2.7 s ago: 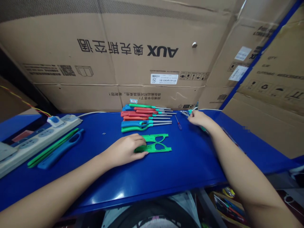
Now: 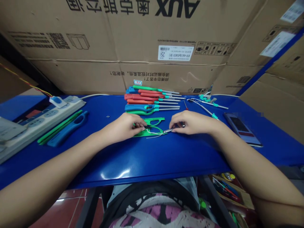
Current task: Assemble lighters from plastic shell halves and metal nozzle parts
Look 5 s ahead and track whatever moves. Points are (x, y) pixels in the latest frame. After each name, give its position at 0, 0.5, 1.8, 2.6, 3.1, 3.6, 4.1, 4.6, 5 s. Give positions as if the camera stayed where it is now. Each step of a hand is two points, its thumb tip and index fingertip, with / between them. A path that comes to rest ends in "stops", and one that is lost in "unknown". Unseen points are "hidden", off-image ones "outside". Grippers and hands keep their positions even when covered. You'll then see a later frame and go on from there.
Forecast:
green lighter shell half: (146, 132) (147, 133) (148, 133) (148, 135) stops
metal nozzle tube with teal tip and wires: (173, 130) (172, 132) (172, 132) (183, 131) (184, 134) (185, 134) hidden hidden hidden
left hand: (146, 129)/(147, 128) (145, 129)/(146, 129) (144, 136)/(146, 132) (151, 138)/(155, 134) (151, 138)/(155, 133) (151, 138)/(154, 136) (151, 139)/(152, 137) stops
right hand: (173, 132)/(170, 131) (175, 132)/(176, 137) (173, 132)/(176, 134) (157, 131)/(156, 133) (159, 132)/(161, 134) (159, 133)/(161, 135) (162, 130)/(162, 129) (158, 136)/(163, 135) (158, 132)/(162, 132)

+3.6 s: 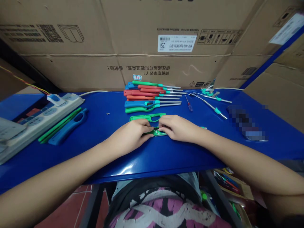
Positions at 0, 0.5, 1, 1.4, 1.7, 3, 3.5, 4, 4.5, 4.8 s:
metal nozzle tube with teal tip and wires: (187, 130) hidden hidden hidden (177, 130) (184, 127) stops
small teal plastic trigger: hidden hidden hidden hidden hidden (205, 91) (206, 92) (205, 93) (187, 105) (183, 114)
right hand: (160, 129)/(162, 131) (163, 126)/(163, 125) (159, 132)/(164, 131) (159, 128)/(164, 128) (172, 133)/(177, 130) (208, 99)/(204, 93) (210, 97)/(207, 94) (209, 98)/(206, 95) (189, 106)/(190, 103) (184, 118)/(185, 114)

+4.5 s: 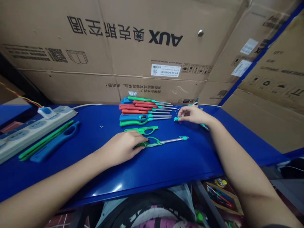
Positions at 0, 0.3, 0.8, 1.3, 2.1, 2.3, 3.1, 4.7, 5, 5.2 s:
small teal plastic trigger: (177, 119) (173, 128) (152, 141) (149, 141) (149, 142) (149, 143) (150, 142) (151, 140) stops
right hand: (178, 120)/(179, 117) (175, 131)/(176, 127) (157, 141)/(157, 142) (154, 142)/(156, 144) (155, 143)/(157, 145) (156, 144)/(157, 147) (156, 143)/(151, 142) (201, 112)/(200, 111) (203, 114)/(203, 112) (199, 109)/(200, 106)

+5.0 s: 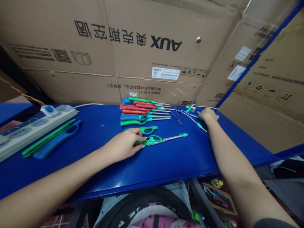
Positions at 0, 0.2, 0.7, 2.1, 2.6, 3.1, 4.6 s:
small piezo igniter: hidden (198, 108) (148, 133) (147, 131) (149, 131) (150, 133) (150, 135)
left hand: (144, 145)/(147, 141) (148, 145)/(151, 137) (152, 130)/(151, 131) (151, 130)/(148, 132) (150, 131)/(146, 130) (151, 134)/(149, 132) (152, 136)/(150, 134)
right hand: (200, 115)/(200, 113) (196, 111)/(198, 108) (147, 144)/(150, 140) (154, 138)/(155, 138) (152, 136)/(151, 136) (153, 134)/(153, 135) (151, 135)/(152, 137)

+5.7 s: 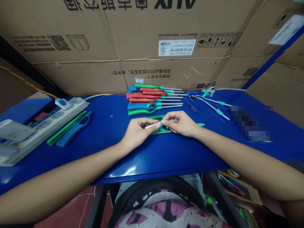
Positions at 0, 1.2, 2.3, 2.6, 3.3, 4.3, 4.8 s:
small piezo igniter: (159, 125) (159, 123) (156, 129) stops
left hand: (162, 126)/(159, 123) (162, 124)/(160, 121) (154, 133)/(153, 132) (153, 132)/(152, 132) (153, 132)/(152, 132) (154, 130)/(153, 132) (153, 131)/(154, 127)
right hand: (160, 123)/(164, 125) (160, 119)/(164, 125) (162, 126)/(157, 126) (162, 128)/(157, 129) (161, 128)/(157, 130) (165, 128)/(158, 125) (168, 130)/(160, 127)

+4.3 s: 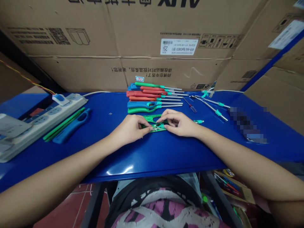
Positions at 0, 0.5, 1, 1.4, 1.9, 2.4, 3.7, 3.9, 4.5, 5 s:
green lighter shell half: (152, 129) (152, 128) (155, 128) (155, 128) (155, 128) (155, 130) (155, 124) (156, 119) (154, 120) (153, 117)
green lighter shell half: (150, 118) (150, 118) (152, 118) (155, 114) (156, 117) (155, 126) (155, 121) (156, 117) (154, 117) (153, 115)
metal nozzle tube with teal tip and wires: (193, 123) (193, 123) (193, 123) (193, 123) (193, 123) hidden (196, 121) (192, 120) (181, 117) (180, 112)
left hand: (153, 129)/(152, 130) (152, 130)/(153, 126) (151, 127)/(152, 129) (151, 119)/(153, 114) (151, 123)/(155, 115) (150, 129)/(155, 125) (153, 126)/(154, 122) (150, 122)/(151, 117) (152, 124)/(155, 114) (150, 122)/(150, 116)
right hand: (165, 127)/(157, 124) (168, 129)/(159, 126) (168, 120)/(163, 119) (169, 117)/(170, 116) (169, 114)/(163, 111) (165, 129)/(161, 122) (166, 125)/(169, 125) (166, 123)/(167, 120) (171, 116)/(168, 115) (170, 116)/(169, 108)

